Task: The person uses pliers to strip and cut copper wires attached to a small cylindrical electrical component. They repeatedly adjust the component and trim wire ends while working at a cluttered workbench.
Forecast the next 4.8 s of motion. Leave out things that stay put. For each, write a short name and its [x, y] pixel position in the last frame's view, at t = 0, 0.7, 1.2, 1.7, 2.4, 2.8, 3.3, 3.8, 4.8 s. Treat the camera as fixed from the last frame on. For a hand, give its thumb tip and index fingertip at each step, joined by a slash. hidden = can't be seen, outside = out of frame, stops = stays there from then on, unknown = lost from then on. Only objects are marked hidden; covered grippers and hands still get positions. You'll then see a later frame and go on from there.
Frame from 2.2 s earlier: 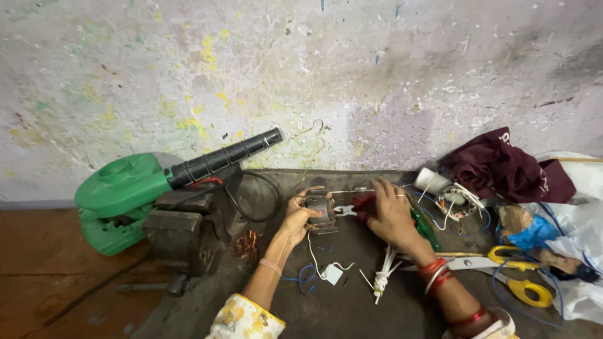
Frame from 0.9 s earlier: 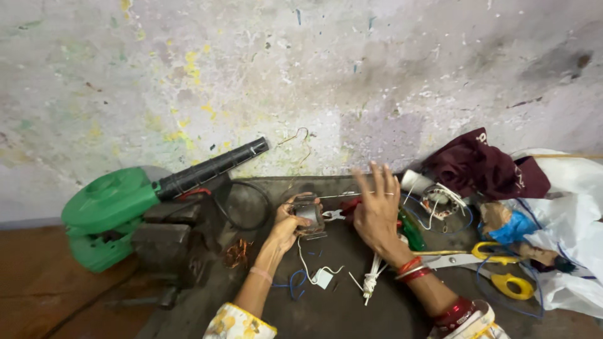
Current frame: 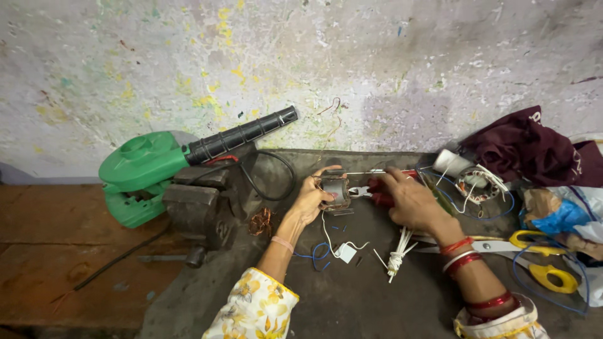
metal motor stator with copper windings: [334, 192] [335, 192] [335, 192] [331, 192] [332, 194] [333, 199] [328, 185] [331, 185] [324, 183]
red-handled cutting pliers: [375, 191] [375, 191] [375, 191] [378, 189] [378, 190] [378, 187] [379, 178] [369, 185] [360, 194]
left hand: [332, 200]/[340, 169] [331, 199]/[340, 169] [331, 200]/[341, 170] [330, 196]/[336, 168] [340, 191]/[336, 181] [340, 192]/[330, 183] [326, 181]/[323, 175] [332, 180]/[322, 179] [325, 170]/[320, 170]
right hand: [389, 206]/[377, 175] [359, 208]/[344, 200] [360, 206]/[348, 199] [383, 211]/[383, 173] [400, 212]/[388, 177] [391, 198]/[392, 180] [398, 195]/[390, 168] [393, 205]/[380, 169] [374, 209]/[370, 191]

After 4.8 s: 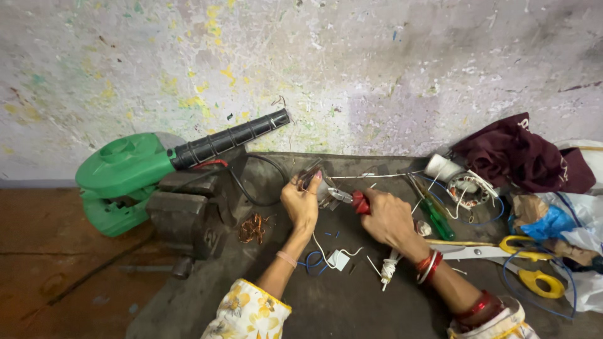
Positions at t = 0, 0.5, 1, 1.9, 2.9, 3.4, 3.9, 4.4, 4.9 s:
left hand: [318, 174]/[313, 174] [323, 180]/[326, 172] [333, 176]/[333, 170] [334, 179]/[337, 171] [324, 181]/[333, 174] [326, 184]/[331, 175] [325, 185]/[332, 174] [329, 187]/[336, 175] [331, 187]/[334, 178]
right hand: [368, 214]/[364, 195] [366, 209]/[368, 195] [361, 220]/[359, 204] [354, 215]/[360, 203] [368, 214]/[355, 190] [376, 210]/[364, 184] [370, 206]/[362, 185] [374, 207]/[364, 188] [369, 210]/[367, 196]

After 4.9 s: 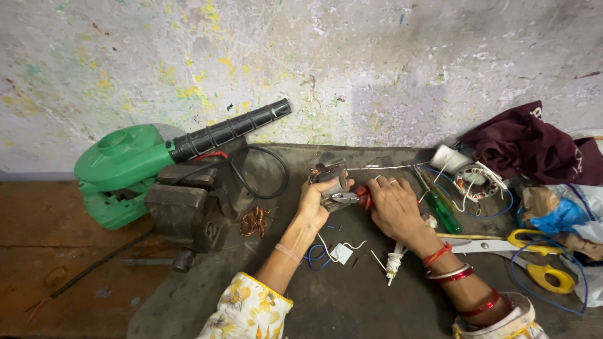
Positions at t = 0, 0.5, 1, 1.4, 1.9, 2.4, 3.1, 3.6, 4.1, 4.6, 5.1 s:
metal motor stator with copper windings: [331, 184] [332, 186] [340, 189] [340, 189] [333, 182] [332, 183] [340, 189] [346, 190] [353, 188] [355, 187] [344, 178]
red-handled cutting pliers: [361, 197] [362, 202] [364, 204] [365, 200] [368, 193] [381, 188] [386, 193] stops
left hand: [336, 180]/[339, 170] [344, 180]/[344, 172] [352, 186]/[354, 174] [341, 182]/[354, 172] [321, 165]/[333, 166] [326, 168]/[331, 168] [327, 165]/[345, 167] [337, 163]/[357, 168] [364, 206]/[366, 175] [367, 204]/[365, 174] [352, 183]/[352, 167]
right hand: [375, 203]/[372, 189] [374, 207]/[365, 198] [376, 209]/[384, 207] [374, 213]/[374, 198] [377, 200]/[374, 190] [391, 195]/[390, 178] [352, 204]/[345, 191] [357, 192]/[359, 187] [369, 179]/[372, 174] [376, 183]/[368, 171] [376, 182]/[370, 171]

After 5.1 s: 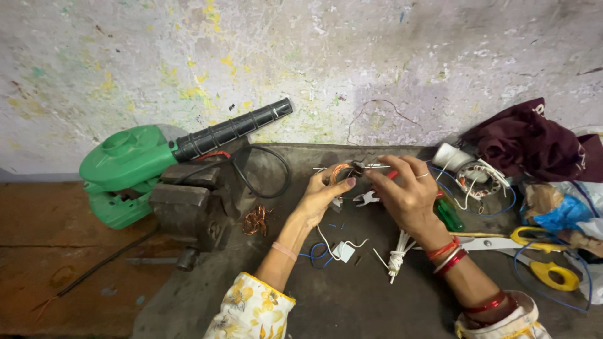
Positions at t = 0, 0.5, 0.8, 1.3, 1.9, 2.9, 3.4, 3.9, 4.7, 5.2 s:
metal motor stator with copper windings: [345, 177] [330, 178] [332, 177] [327, 175] [335, 175] [329, 178] [318, 174] [316, 170] [320, 173] [326, 177]
left hand: [353, 183]/[352, 167] [318, 157]/[332, 158] [311, 154]/[336, 163] [311, 159]/[329, 163] [346, 189]/[337, 155] [330, 190]/[336, 164] [316, 184]/[320, 158] [308, 180]/[312, 169] [311, 177]/[330, 168] [314, 184]/[336, 173]
right hand: [377, 181]/[370, 171] [368, 186]/[366, 178] [363, 191]/[365, 182] [368, 187]/[371, 182] [361, 190]/[365, 182] [385, 167]/[391, 168] [362, 183]/[368, 187] [376, 172]/[382, 175] [383, 172]/[384, 166] [402, 159]/[397, 150]

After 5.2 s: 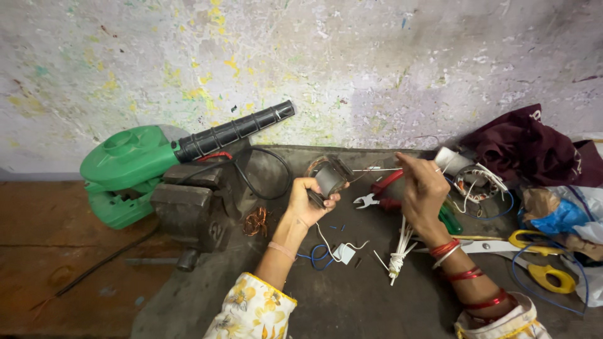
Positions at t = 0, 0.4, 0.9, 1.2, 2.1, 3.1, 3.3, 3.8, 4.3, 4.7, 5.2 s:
metal motor stator with copper windings: [328, 180] [327, 178] [327, 184] [325, 181] [322, 179] [296, 168] [292, 166] [310, 176] [311, 181] [319, 183] [329, 192]
left hand: [316, 187]/[337, 176] [314, 186]/[334, 172] [316, 194]/[328, 186] [314, 188]/[327, 179] [308, 161]/[328, 169] [281, 173]/[300, 151] [277, 171]/[301, 151] [299, 175]/[317, 159] [285, 159]/[316, 154] [309, 165]/[326, 157] [329, 171]/[340, 167]
right hand: [404, 162]/[399, 154] [405, 163]/[401, 155] [411, 158]/[412, 153] [411, 169]/[403, 158] [359, 197]/[364, 180] [358, 206]/[359, 201] [360, 203]/[359, 199] [377, 181]/[382, 182] [381, 181]/[386, 181] [397, 194]/[390, 179] [370, 187]/[368, 168]

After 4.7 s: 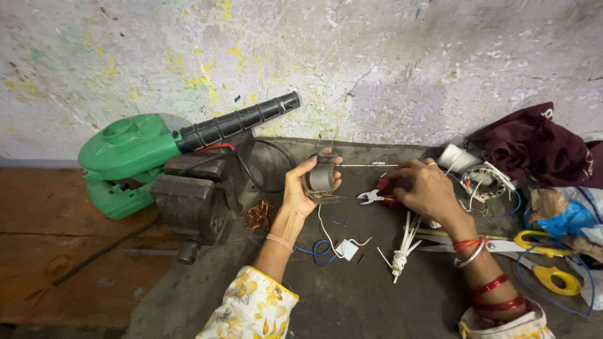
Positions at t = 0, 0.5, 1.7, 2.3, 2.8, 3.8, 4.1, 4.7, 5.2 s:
metal motor stator with copper windings: [322, 177] [331, 186] [334, 187] [337, 187] [340, 188] [326, 180] stops
left hand: [312, 158]/[329, 150] [333, 165]/[344, 161] [331, 159]/[346, 163] [338, 158]/[354, 167] [344, 163]/[359, 171] [301, 157]/[330, 158] [301, 158]/[329, 160] [309, 158]/[331, 158] [310, 159]/[332, 157]
right hand: [401, 190]/[394, 175] [374, 182]/[373, 163] [363, 195]/[355, 187] [373, 185]/[368, 179] [374, 182]/[371, 179] [365, 188]/[364, 178] [387, 173]/[388, 166] [430, 160]/[427, 158] [443, 155]/[432, 155]

